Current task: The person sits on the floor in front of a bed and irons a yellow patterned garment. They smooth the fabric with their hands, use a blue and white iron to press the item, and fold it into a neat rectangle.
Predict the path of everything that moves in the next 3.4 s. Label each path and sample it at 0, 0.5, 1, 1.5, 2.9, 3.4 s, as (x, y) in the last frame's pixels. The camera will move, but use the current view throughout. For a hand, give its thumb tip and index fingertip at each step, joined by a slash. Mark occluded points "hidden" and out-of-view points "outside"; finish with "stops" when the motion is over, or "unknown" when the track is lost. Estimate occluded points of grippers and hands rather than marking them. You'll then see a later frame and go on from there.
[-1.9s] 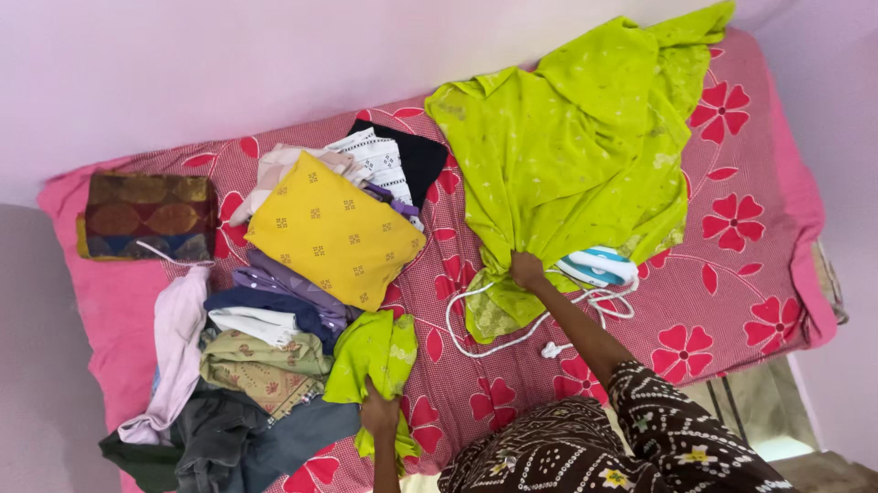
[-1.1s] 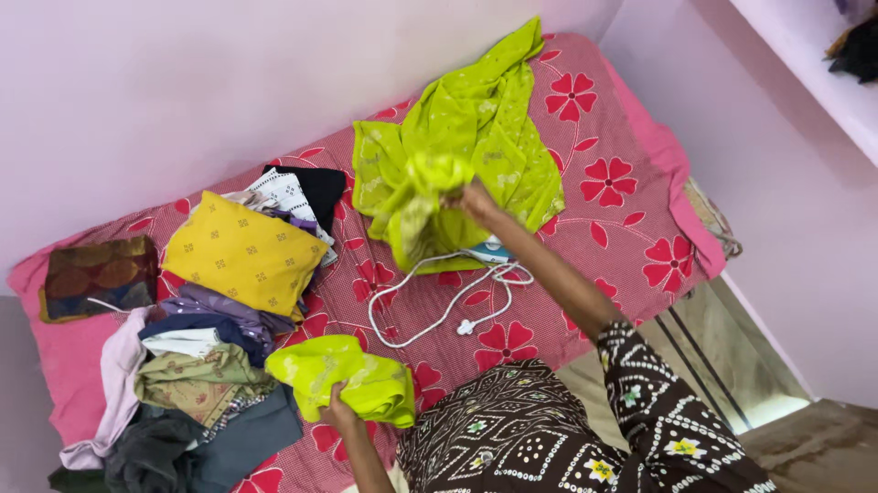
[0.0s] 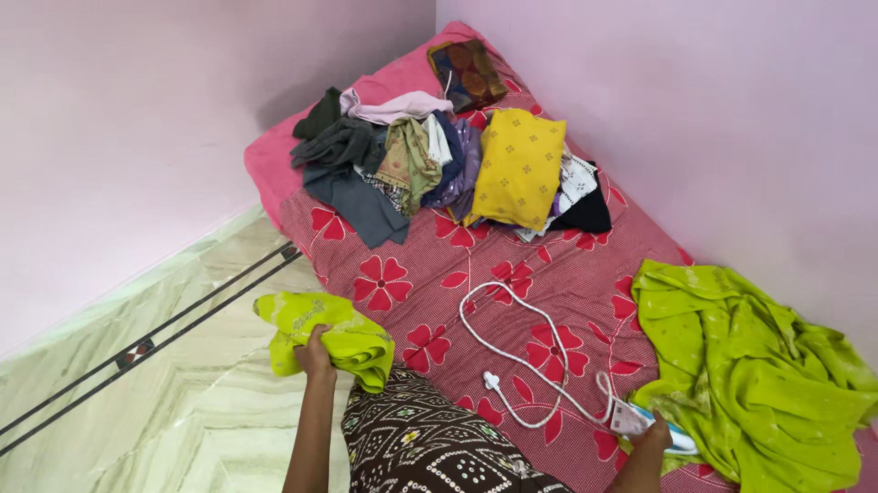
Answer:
small lime green garment: (329, 336) (400, 298) (585, 319) (763, 334) stops
blue and white iron: (654, 429) (574, 428) (535, 424) (548, 424) (599, 347) (599, 347)
yellow patterned garment: (519, 168) (519, 168) (519, 168) (519, 168) (503, 139) (343, 151)
left hand: (329, 325)/(320, 319) (398, 285)/(391, 276) (598, 301)/(583, 292) (533, 282)/(517, 281) (482, 189)/(476, 174) (325, 179)/(318, 154)
right hand: (640, 403)/(666, 403) (568, 414)/(568, 407) (516, 407)/(518, 404) (534, 408)/(534, 402) (543, 331)/(542, 333) (524, 334)/(524, 331)

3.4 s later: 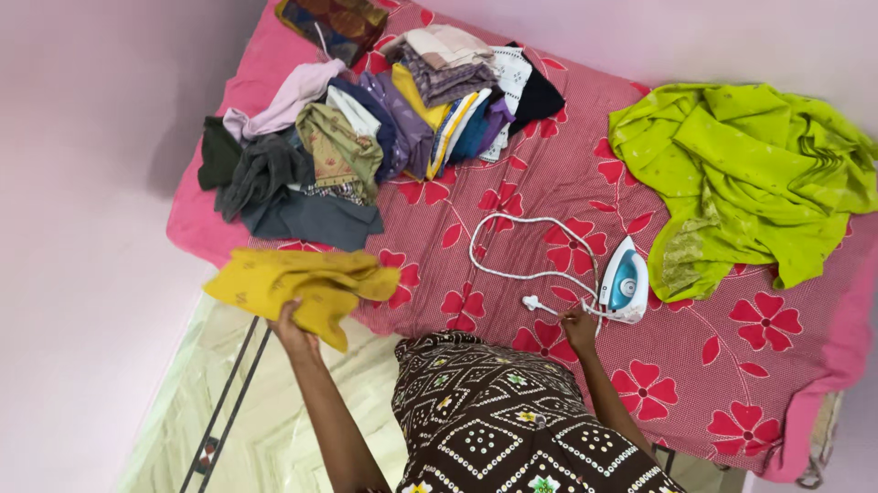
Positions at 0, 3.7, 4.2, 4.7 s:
blue and white iron: (624, 282) hidden hidden (706, 334)
yellow patterned garment: (302, 285) (462, 254) stops

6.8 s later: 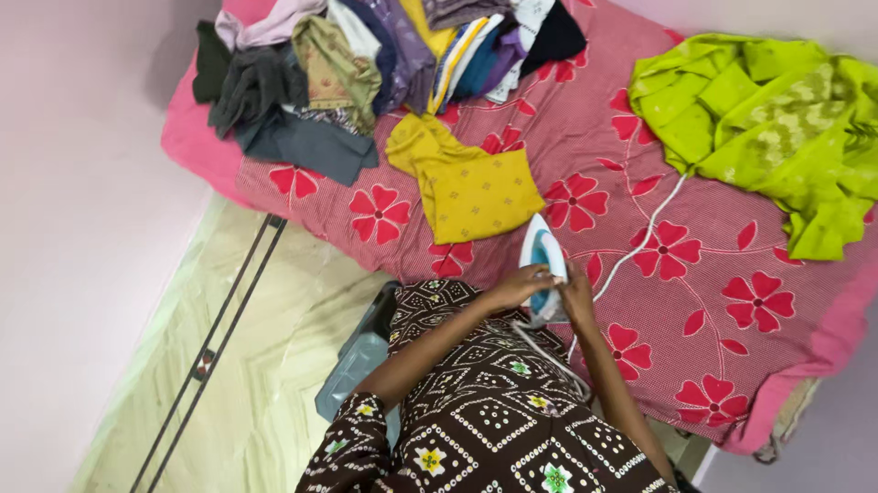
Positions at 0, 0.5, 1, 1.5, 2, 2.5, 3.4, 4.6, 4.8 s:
blue and white iron: (543, 267) (552, 246) (576, 258) stops
left hand: (552, 278)/(547, 281) (406, 372)/(396, 376) (395, 364)/(396, 369) (436, 369)/(435, 373) (436, 371)/(416, 332) (404, 328)/(405, 316) (405, 311)/(401, 309) (409, 252)/(411, 253) (412, 252)/(413, 252)
right hand: (550, 281)/(556, 264) (543, 269)/(541, 257) (475, 352)/(479, 344) (431, 367)/(443, 345) (415, 384)/(435, 344) (395, 356)/(412, 339) (391, 326)/(398, 310) (482, 232)/(495, 227) (486, 230)/(496, 229)

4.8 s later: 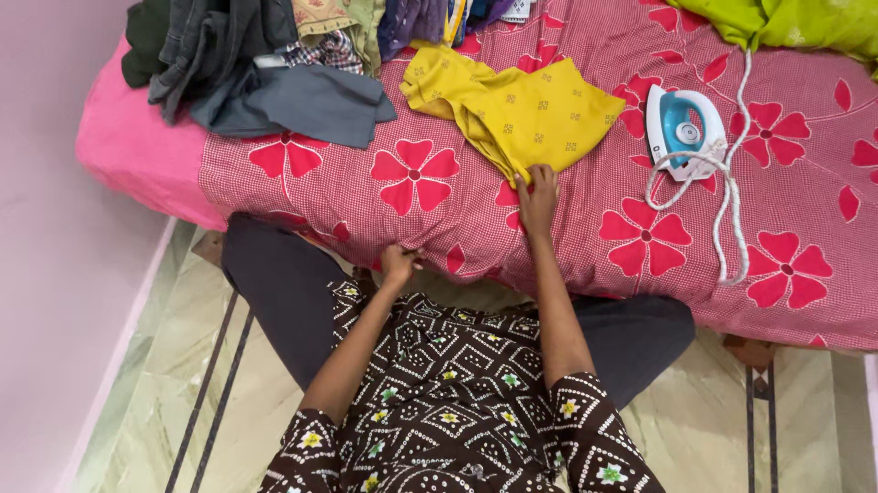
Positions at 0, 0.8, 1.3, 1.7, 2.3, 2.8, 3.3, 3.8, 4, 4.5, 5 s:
left hand: (424, 245)/(424, 248) (441, 280)/(423, 263) (421, 267)/(404, 257) (463, 276)/(426, 256) (457, 272)/(437, 275) (474, 345)/(454, 337) (503, 355)/(503, 342) (564, 210)/(542, 219) (518, 168)/(492, 158) (450, 306)/(444, 288) (324, 104)/(303, 94)
right hand: (518, 176)/(528, 172) (524, 181)/(531, 174) (521, 189)/(528, 178) (523, 195)/(530, 185) (487, 335)/(489, 319) (581, 323)/(587, 316) (588, 343)/(594, 344) (712, 395)/(718, 404) (656, 349)/(662, 353) (633, 344)/(639, 346) (589, 327)/(592, 331)

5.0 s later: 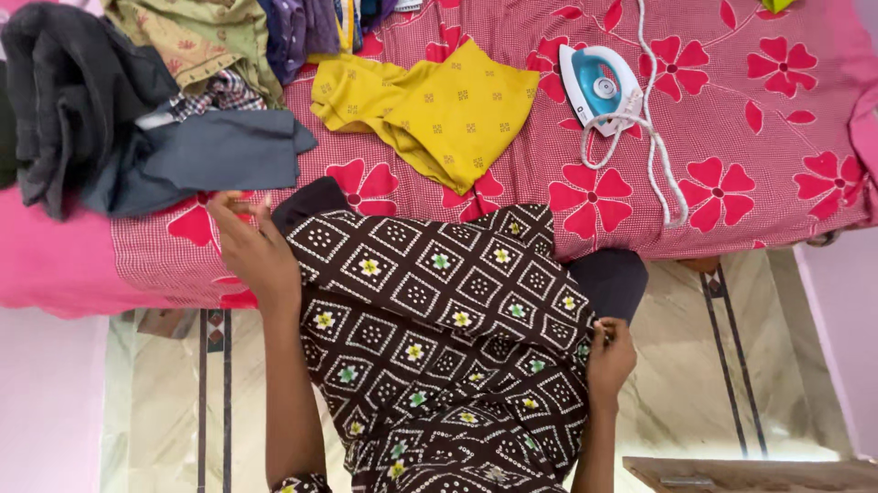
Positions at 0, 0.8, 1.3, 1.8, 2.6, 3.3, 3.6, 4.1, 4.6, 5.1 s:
yellow patterned garment: (432, 110) (432, 110) (425, 122) (436, 182) (441, 184) (431, 175) (485, 180) (498, 190) (485, 192) (490, 193)
left hand: (272, 201)/(246, 198) (460, 293)/(449, 288) (464, 296)/(462, 293) (389, 195)/(401, 191) (384, 159)/(345, 144) (242, 139)/(201, 119) (318, 160)/(279, 138) (432, 217)/(443, 184) (318, 196)/(326, 197) (354, 143)/(321, 128)
right hand: (600, 323)/(604, 325) (469, 228)/(490, 186) (445, 176)/(443, 154) (511, 269)/(499, 242) (451, 235)/(461, 211) (624, 211)/(614, 201) (626, 210)/(622, 203) (646, 223)/(640, 217) (632, 226)/(638, 224) (522, 212)/(547, 187)

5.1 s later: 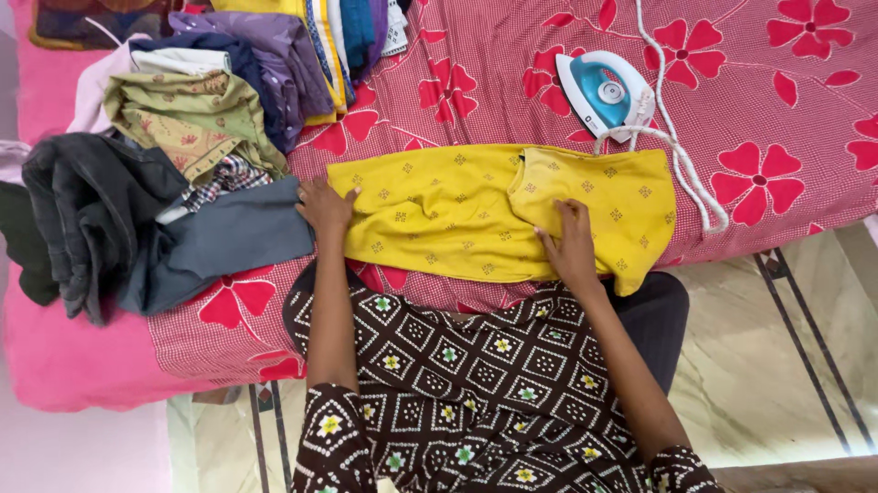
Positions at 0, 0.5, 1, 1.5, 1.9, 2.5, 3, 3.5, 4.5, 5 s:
yellow patterned garment: (501, 215) (495, 210) (500, 205) (529, 212) (459, 203) (456, 210) (455, 206) (457, 209) (469, 204) (469, 190)
left hand: (354, 190)/(319, 183) (339, 143)/(326, 133) (360, 197)/(353, 195) (279, 202)/(267, 206) (298, 183)/(345, 176) (344, 192)/(340, 199) (329, 177)/(313, 178) (369, 187)/(345, 180) (364, 207)/(336, 191) (365, 222)/(339, 222)
right hand: (538, 231)/(559, 201) (582, 207)/(582, 221) (642, 208)/(639, 191) (759, 222)/(768, 200) (511, 150)/(524, 125) (558, 227)/(571, 207) (555, 213)/(574, 199) (545, 211)/(557, 186) (563, 201)/(574, 173) (559, 192)/(565, 171)

